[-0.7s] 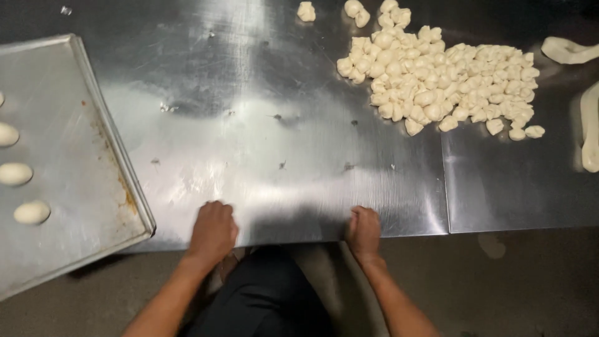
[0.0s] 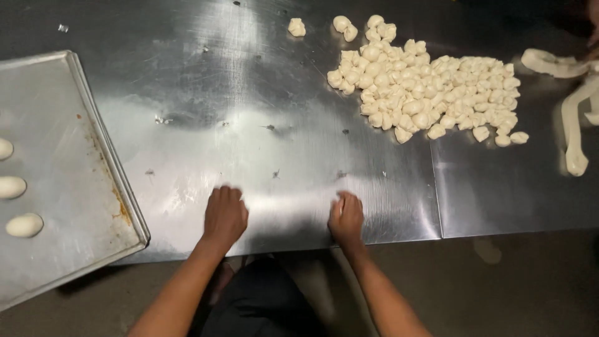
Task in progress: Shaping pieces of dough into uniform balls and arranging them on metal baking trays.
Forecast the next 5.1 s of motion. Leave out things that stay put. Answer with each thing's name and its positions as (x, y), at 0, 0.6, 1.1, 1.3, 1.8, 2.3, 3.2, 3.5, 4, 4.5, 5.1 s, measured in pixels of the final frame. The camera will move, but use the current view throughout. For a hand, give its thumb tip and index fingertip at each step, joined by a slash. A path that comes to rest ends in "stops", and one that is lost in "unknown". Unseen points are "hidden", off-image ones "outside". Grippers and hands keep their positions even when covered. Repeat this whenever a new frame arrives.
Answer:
smooth dough ball: hidden hidden hidden hidden hidden (334, 178) outside (3, 104) outside stops
two-lobed dough piece: (345, 28) (345, 28) (345, 28) (345, 28) (345, 28) (345, 28) (345, 28) (345, 28) (345, 28) (345, 28) (304, 98)
small rough dough piece: (297, 27) (297, 27) (297, 27) (297, 27) (297, 27) (297, 27) (297, 27) (297, 27) (297, 27) (297, 27) (262, 22)
left hand: (240, 206)/(237, 198) (229, 173)/(225, 167) (224, 189)/(220, 183) (250, 158)/(243, 152) (233, 195)/(229, 189) (224, 201)/(229, 189) outside outside outside outside (105, 237)/(99, 229)
right hand: (342, 204)/(345, 197) (343, 166)/(348, 163) (359, 185)/(360, 183) (364, 157)/(368, 159) (372, 202)/(372, 202) (323, 176)/(329, 168) outside outside (73, 139)/(73, 113) (303, 74)/(303, 59) (267, 80)/(275, 67)

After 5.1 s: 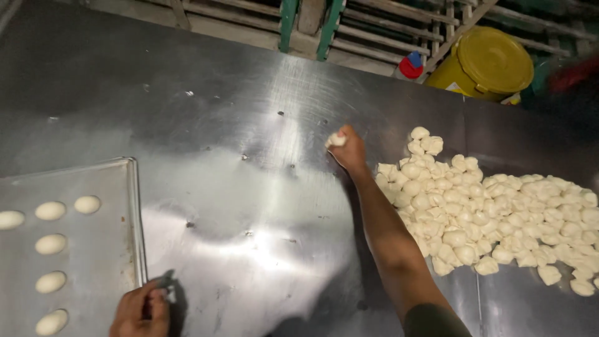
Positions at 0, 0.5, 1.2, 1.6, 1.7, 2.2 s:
two-lobed dough piece: (368, 187) (301, 267) hidden hidden hidden hidden
left hand: (157, 295)/(154, 285) (238, 296)/(244, 282) (281, 296)/(271, 288) outside/(253, 331) (261, 319)/(257, 308) (276, 333)/(277, 324)
right hand: (332, 147)/(343, 136) (290, 280)/(299, 261) (370, 312)/(381, 314) outside outside (353, 336)/(354, 326)

